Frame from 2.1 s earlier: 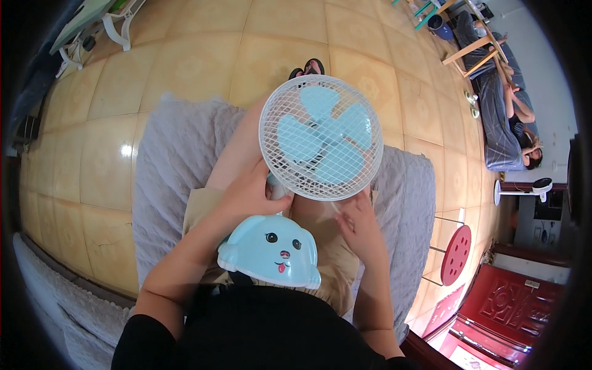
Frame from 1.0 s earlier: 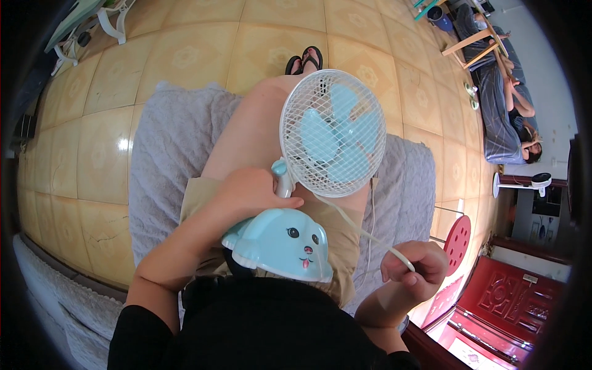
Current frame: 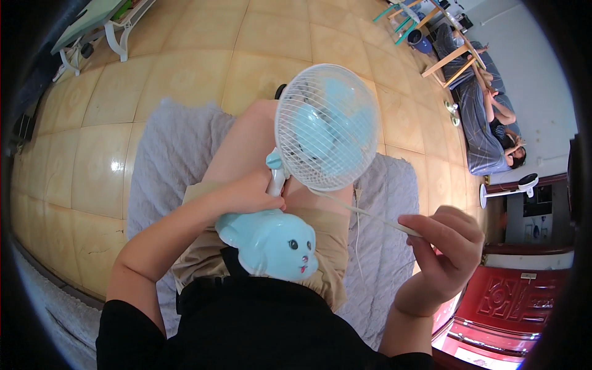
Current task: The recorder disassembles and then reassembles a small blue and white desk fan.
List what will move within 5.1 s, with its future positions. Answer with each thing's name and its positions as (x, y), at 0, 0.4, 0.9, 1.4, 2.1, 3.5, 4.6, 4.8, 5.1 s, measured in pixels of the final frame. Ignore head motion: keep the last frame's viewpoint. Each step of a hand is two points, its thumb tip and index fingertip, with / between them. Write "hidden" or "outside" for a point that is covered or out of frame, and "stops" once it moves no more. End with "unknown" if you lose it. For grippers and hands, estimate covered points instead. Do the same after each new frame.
light blue and white desk fan with dog-shaped base: (306, 169) (331, 204) (297, 185) (262, 164) (323, 200) (328, 200) (302, 184) (313, 184) (329, 199)
left hand: (286, 205)/(281, 198) (283, 225)/(271, 212) (269, 222)/(269, 213) (255, 207)/(253, 205) (291, 228)/(274, 221) (292, 234)/(281, 225) (284, 220)/(278, 212) (289, 226)/(280, 214) (298, 232)/(280, 223)
right hand: (410, 243)/(411, 215) (350, 88)/(334, 75) (335, 177)/(328, 175) (330, 262)/(316, 254) (357, 109)/(340, 102) (325, 179)/(320, 171) (326, 255)/(325, 246) (326, 233)/(324, 222) (348, 149)/(346, 138)

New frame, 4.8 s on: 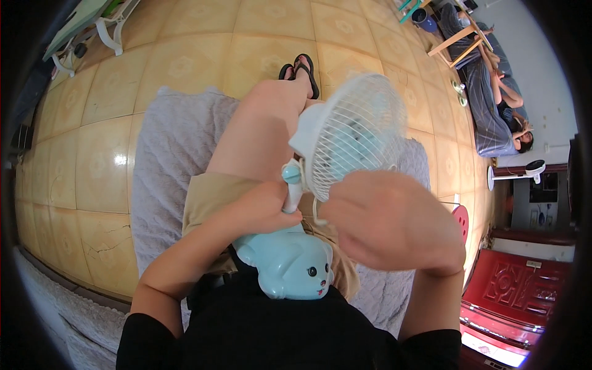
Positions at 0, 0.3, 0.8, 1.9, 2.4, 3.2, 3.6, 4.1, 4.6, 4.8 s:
light blue and white desk fan with dog-shaped base: (323, 169) (340, 185) (352, 189) (280, 152) (301, 161) (309, 166) (316, 167) (316, 163) (314, 164) (307, 164)
left hand: (299, 215)/(289, 202) (309, 221)/(289, 212) (312, 222)/(292, 212) (280, 199)/(278, 193) (293, 205)/(291, 194) (276, 163)/(297, 184) (276, 172)/(279, 191) (268, 181)/(258, 179) (299, 201)/(279, 190) (293, 207)/(277, 194)
right hand: (342, 227)/(339, 216) (363, 133)/(361, 121) (380, 103)/(374, 102) (317, 228)/(310, 218) (316, 236)/(301, 212) (273, 235)/(259, 210) (325, 206)/(311, 199) (323, 185)/(302, 180) (292, 176)/(285, 164) (285, 178)/(279, 166)

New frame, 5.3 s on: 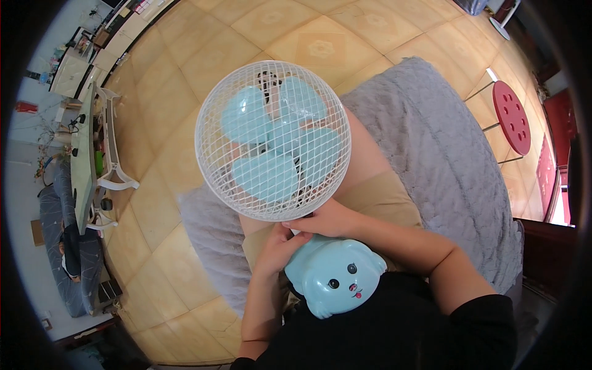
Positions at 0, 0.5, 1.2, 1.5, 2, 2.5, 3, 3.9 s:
light blue and white desk fan with dog-shaped base: (289, 183) (248, 183) (236, 200) (245, 197) (243, 203) (249, 200) (278, 190) (292, 208)
left hand: (307, 233)/(303, 212) (292, 236)/(285, 210) (286, 219)/(291, 217) (291, 224)/(295, 218) (286, 226)/(291, 221) (287, 225)/(288, 214) (312, 231)/(312, 219) (332, 236)/(333, 210)
right hand: (290, 226)/(280, 213) (270, 229)/(254, 207) (301, 216)/(290, 209) (318, 240)/(314, 234) (302, 255)/(294, 244) (306, 264)/(283, 257) (277, 114)/(260, 90) (209, 144)/(233, 122)

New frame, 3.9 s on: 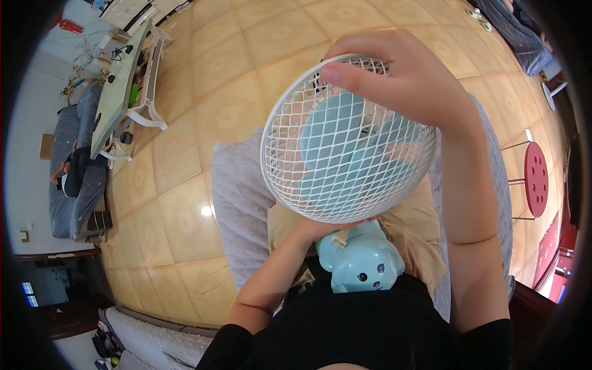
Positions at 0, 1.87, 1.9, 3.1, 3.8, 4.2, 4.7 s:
light blue and white desk fan with dog-shaped base: (351, 176) (145, 112) (146, 97) outside outside outside outside
left hand: (365, 220)/(371, 197) (216, 139)/(219, 139) (212, 121)/(216, 123) outside outside outside outside
right hand: (328, 78)/(340, 75) (436, 185)/(438, 188) (437, 186)/(441, 188) (347, 4)/(348, 12) outside outside outside

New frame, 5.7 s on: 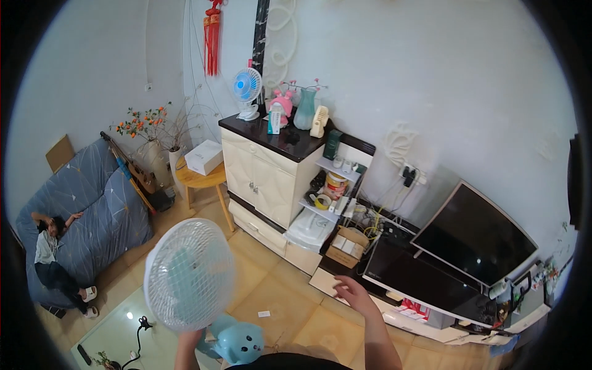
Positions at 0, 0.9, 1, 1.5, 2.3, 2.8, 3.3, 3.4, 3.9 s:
light blue and white desk fan with dog-shaped base: (196, 291) (200, 140) (203, 135) (217, 113) (255, 118) (308, 146) (325, 152) (324, 145) (333, 144)
small white and teal carton: (275, 120) (275, 120) (275, 120) (275, 120) (300, 128) hidden hidden hidden (308, 163)
left hand: (204, 314)/(208, 317) (203, 162)/(204, 167) (207, 156)/(206, 163) (220, 131)/(220, 137) (257, 118)/(259, 121) (290, 124)/(292, 127) (295, 132)/(297, 132) (292, 131)/(295, 129) (269, 136)/(273, 125)
right hand: (338, 290)/(336, 279) (294, 147)/(297, 139) (291, 142)/(294, 132) (291, 131)/(294, 122) (294, 137)/(303, 135) (308, 152)/(318, 152) (313, 162)/(321, 162) (315, 168)/(323, 170) (318, 161)/(326, 162)

